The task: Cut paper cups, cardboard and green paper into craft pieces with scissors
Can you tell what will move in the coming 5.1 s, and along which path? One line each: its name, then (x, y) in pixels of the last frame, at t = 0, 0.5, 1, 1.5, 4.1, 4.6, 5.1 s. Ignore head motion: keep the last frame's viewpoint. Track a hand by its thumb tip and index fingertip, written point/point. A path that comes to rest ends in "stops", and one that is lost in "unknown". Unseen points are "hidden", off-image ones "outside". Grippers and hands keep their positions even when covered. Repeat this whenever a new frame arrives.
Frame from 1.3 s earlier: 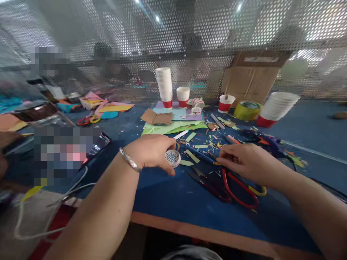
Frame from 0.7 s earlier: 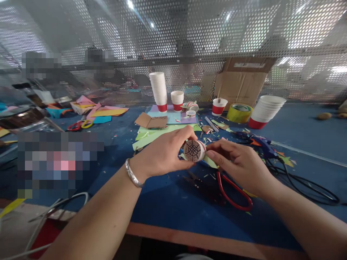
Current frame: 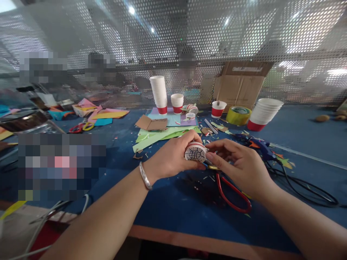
round paper cup piece with black line pattern: (196, 152) (198, 150) (200, 153) (201, 147) (188, 112) stops
thin flat stick: (218, 103) (218, 103) (218, 103) (218, 103) (220, 104) (218, 106) (225, 100)
left hand: (209, 169)/(201, 149) (210, 153)/(206, 151) (210, 150)/(210, 148) (204, 147)/(199, 135) (207, 143)/(192, 158) (206, 143)/(191, 156) (203, 140)/(189, 155)
right hand: (207, 154)/(205, 150) (211, 154)/(207, 152) (209, 154)/(209, 148) (202, 157)/(202, 140) (222, 109)/(225, 104) (217, 110)/(220, 106) (226, 105)/(228, 101)

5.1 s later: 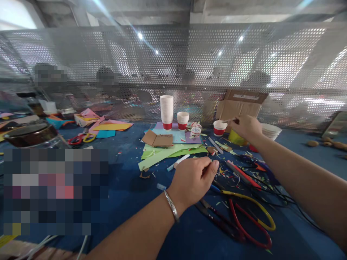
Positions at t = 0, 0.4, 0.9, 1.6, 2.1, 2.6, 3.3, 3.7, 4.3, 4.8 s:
red and white paper cup: (220, 128) (220, 128) (221, 129) (215, 154) (208, 146) (203, 141) (194, 140) (205, 141) (207, 143) (209, 143)
large scissors with red and yellow handles: (242, 209) (242, 209) (242, 209) (242, 209) (242, 209) (245, 204) (258, 176) (266, 170) (254, 178) (247, 181)
thin flat stick: (228, 121) (219, 146) (214, 158) (214, 158) (214, 158) (214, 158) (214, 158) (214, 158) hidden hidden
left hand: (219, 162)/(204, 177) (222, 164)/(206, 178) (219, 164)/(205, 177) (220, 169)/(207, 150) (204, 147)/(199, 148) (203, 147)/(199, 146) (193, 143)/(192, 145) (204, 147)/(200, 146) (209, 150)/(202, 148) (212, 154)/(201, 146)
right hand: (229, 126)/(231, 122) (228, 145)/(231, 151) (224, 131)/(226, 127) (228, 155)/(225, 154) (236, 185)/(240, 187) (250, 210)/(243, 198) (239, 171)/(242, 173) (276, 150)/(244, 157) (244, 167)/(235, 176) (229, 184)/(235, 185)

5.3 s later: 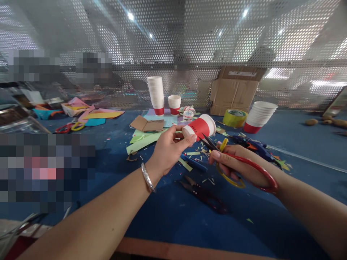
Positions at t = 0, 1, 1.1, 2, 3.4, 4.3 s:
red and white paper cup: (200, 129) (210, 132) (211, 133) (211, 139) (215, 129) (212, 130)
left hand: (198, 135)/(193, 132) (208, 140)/(200, 134) (208, 139)/(201, 136) (207, 144)/(201, 139) (206, 135)/(200, 129) (208, 142)/(201, 133)
right hand: (209, 158)/(213, 166) (209, 146)/(220, 167) (209, 148)/(219, 168) (206, 151)/(217, 174) (205, 151)/(220, 170) (205, 152)/(220, 174)

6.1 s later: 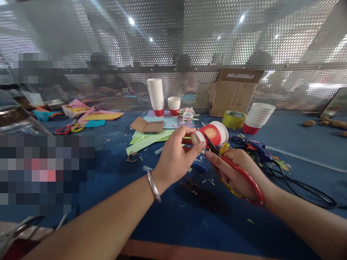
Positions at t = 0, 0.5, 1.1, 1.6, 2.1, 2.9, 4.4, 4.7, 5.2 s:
left hand: (207, 144)/(199, 135) (210, 142)/(200, 128) (207, 138)/(200, 138) (208, 143)/(200, 133) (207, 148)/(203, 134) (201, 134)/(196, 136) (207, 143)/(199, 130) (206, 143)/(202, 130) (202, 131)/(198, 135)
right hand: (203, 156)/(221, 176) (205, 155)/(228, 176) (203, 158)/(227, 176) (204, 157)/(225, 175) stops

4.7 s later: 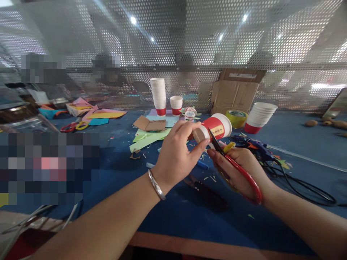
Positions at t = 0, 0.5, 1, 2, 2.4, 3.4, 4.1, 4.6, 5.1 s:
red and white paper cup: (214, 129) (213, 129) (214, 129) (213, 131) (211, 133) (213, 138) (209, 137) (208, 140) (211, 136)
left hand: (209, 140)/(204, 128) (205, 129)/(201, 133) (210, 134)/(201, 132) (212, 139)/(204, 133) (208, 139)/(200, 135) (209, 142)/(200, 134) (207, 144)/(201, 139) (202, 148)/(201, 141) (209, 142)/(201, 128)

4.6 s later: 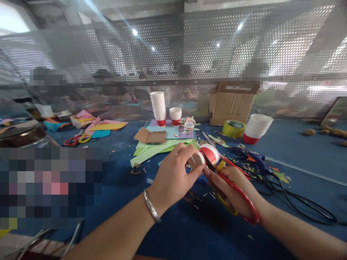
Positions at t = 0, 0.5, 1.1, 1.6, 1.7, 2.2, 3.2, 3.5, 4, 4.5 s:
red and white paper cup: (207, 155) (210, 152) (208, 152) (208, 155) (207, 154) (209, 153) (210, 154) (209, 156) (206, 173) (206, 173)
left hand: (201, 165)/(200, 159) (207, 161)/(200, 147) (205, 157)/(195, 155) (206, 159)/(197, 154) (205, 159)/(197, 153) (204, 159)/(196, 152) (206, 161)/(196, 154) (205, 161)/(197, 155) (202, 152)/(195, 150) (205, 155)/(196, 152)
right hand: (201, 172)/(219, 191) (204, 168)/(221, 189) (204, 171)/(217, 183) (206, 169)/(219, 180) (206, 170)/(219, 179) (206, 171)/(216, 174) unknown

